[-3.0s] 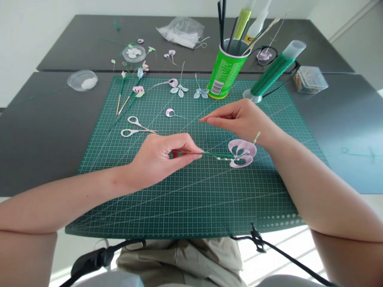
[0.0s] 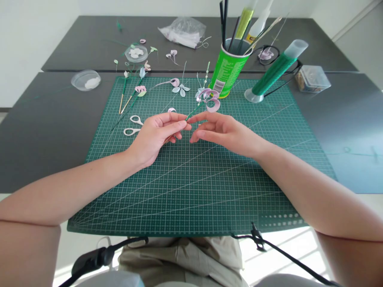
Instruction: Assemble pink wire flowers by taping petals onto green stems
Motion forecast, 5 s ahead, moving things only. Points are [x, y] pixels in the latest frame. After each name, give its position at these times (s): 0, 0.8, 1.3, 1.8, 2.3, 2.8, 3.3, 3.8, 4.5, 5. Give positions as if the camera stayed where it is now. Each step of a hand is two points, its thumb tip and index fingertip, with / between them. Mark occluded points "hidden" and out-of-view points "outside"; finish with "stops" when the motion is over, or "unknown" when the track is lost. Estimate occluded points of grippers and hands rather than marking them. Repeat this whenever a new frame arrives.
pink wire flower with green stem and beaded strand: [197, 107] [199, 108] [195, 105] [206, 148] [213, 162] [216, 158] [207, 116] [203, 117] [210, 144] [219, 160]
left hand: [189, 124]/[189, 121] [190, 125]/[190, 122] [188, 121]/[187, 119] [195, 152]/[192, 154] [198, 162]/[197, 164] [201, 158]/[197, 159] [193, 127]/[188, 129] [189, 126]/[186, 128] [191, 147]/[190, 153] [198, 157]/[197, 161]
right hand: [193, 137]/[185, 127] [193, 133]/[185, 120] [196, 140]/[186, 134] [216, 144]/[190, 148] [214, 116]/[199, 117] [210, 115]/[202, 119] [209, 124]/[200, 128] [203, 162]/[189, 168] [228, 161]/[199, 166] [222, 107]/[205, 106]

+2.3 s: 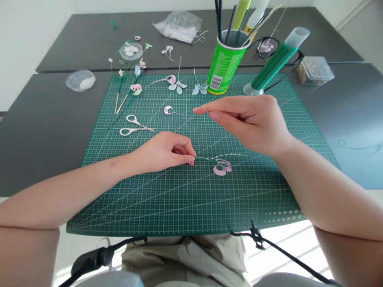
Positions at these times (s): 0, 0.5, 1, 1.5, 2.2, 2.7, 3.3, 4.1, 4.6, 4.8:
pink wire flower with green stem and beaded strand: [211, 160] [214, 156] [202, 112] [199, 113] [207, 142] [216, 158] [206, 116] [193, 106] [192, 105] [192, 103]
left hand: [195, 160]/[194, 163] [198, 157]/[193, 157] [188, 124]/[183, 126] [185, 124]/[182, 125] [188, 146]/[187, 151] [194, 156]/[193, 159] [186, 131]/[181, 132] [186, 125]/[181, 126] stops
right hand: [209, 112]/[193, 114] [207, 111]/[198, 116] [206, 120]/[197, 125] [200, 161]/[185, 167] [222, 159]/[192, 166] [216, 102]/[199, 102] [201, 119]/[201, 125] [211, 106]/[216, 100] [204, 107]/[211, 109] [205, 101]/[218, 113]

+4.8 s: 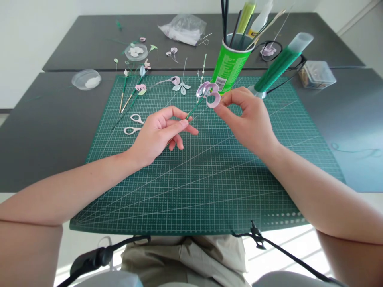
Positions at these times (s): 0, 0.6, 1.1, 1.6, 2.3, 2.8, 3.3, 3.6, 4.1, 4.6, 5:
pink wire flower with green stem and beaded strand: [198, 103] [196, 101] [197, 103] [207, 135] [215, 162] [219, 167] [224, 147] [198, 97] [192, 92] [201, 120] [213, 149]
left hand: [190, 122]/[186, 123] [190, 120]/[184, 122] [189, 123]/[186, 122] [191, 142]/[193, 146] [199, 161]/[200, 167] [199, 168]/[201, 171] [200, 155]/[196, 156] [184, 117]/[178, 122] [180, 110]/[176, 110] [186, 128]/[186, 129] [196, 149]/[196, 152]
right hand: [211, 102]/[223, 113] [223, 91]/[233, 111] [196, 128]/[193, 129] [216, 132]/[208, 143] [219, 130]/[208, 122] [212, 110]/[201, 110] [212, 108]/[205, 111] [207, 119]/[205, 126] [206, 150]/[198, 154] [206, 163]/[190, 163] [218, 124]/[201, 116]

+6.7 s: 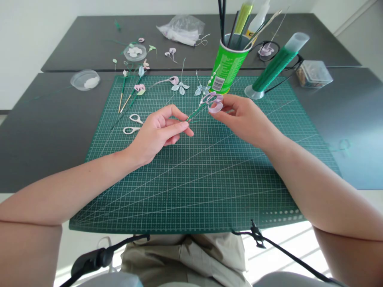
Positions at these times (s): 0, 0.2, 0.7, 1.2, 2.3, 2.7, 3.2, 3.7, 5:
pink wire flower with green stem and beaded strand: [202, 109] [204, 113] [208, 127] [210, 142] [201, 112] [206, 134] [209, 145] stops
left hand: [190, 128]/[184, 123] [193, 133]/[187, 127] [197, 142]/[192, 138] [200, 156]/[196, 152] [194, 131]/[188, 128] [194, 147]/[194, 144] [197, 157]/[194, 152] [199, 157]/[194, 153] [200, 158]/[194, 153]
right hand: [209, 113]/[209, 116] [216, 106]/[212, 100] [215, 102]/[205, 105] [203, 122]/[195, 124] [206, 123]/[193, 113] [219, 111]/[200, 111] [211, 121]/[204, 125] [205, 125]/[205, 125] [211, 129]/[216, 131]

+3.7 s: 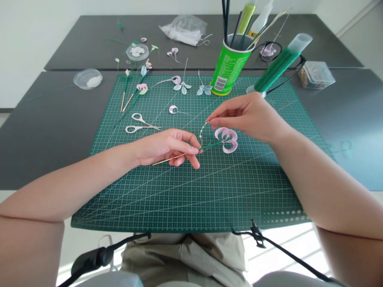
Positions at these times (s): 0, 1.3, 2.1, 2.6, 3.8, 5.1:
pink wire flower with green stem and beaded strand: [212, 144] [212, 145] [211, 133] [213, 147] [212, 140] [210, 127]
left hand: [201, 156]/[196, 152] [202, 157]/[196, 152] [202, 147]/[195, 142] [203, 159]/[197, 154] [200, 150]/[197, 147] [203, 142]/[197, 139]
right hand: [208, 124]/[207, 124] [214, 128]/[219, 130] [212, 115]/[213, 118] [215, 134]/[213, 130] [211, 126]/[215, 125] [214, 122]/[209, 118]

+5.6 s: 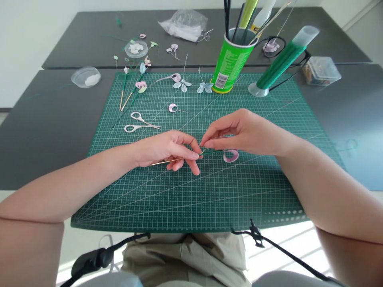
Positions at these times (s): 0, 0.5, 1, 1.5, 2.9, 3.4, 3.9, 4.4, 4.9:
pink wire flower with green stem and beaded strand: [212, 152] [213, 162] [213, 161] [212, 161] [212, 155] [213, 158] [215, 157] [209, 115] [200, 119]
left hand: [205, 162]/[198, 157] [201, 169]/[197, 165] [200, 167]/[196, 165] [200, 167]/[195, 164] [202, 164]/[197, 159] [201, 166]/[197, 163] [204, 166]/[197, 161] [202, 134]/[194, 132] [192, 132]/[190, 131]
right hand: [204, 148]/[203, 151] [206, 154]/[214, 156] [224, 156]/[229, 160] [217, 145]/[215, 147] [213, 135]/[205, 140] [219, 154]/[215, 162] [216, 117]/[204, 128] [217, 150]/[189, 131] [201, 132]/[199, 141]

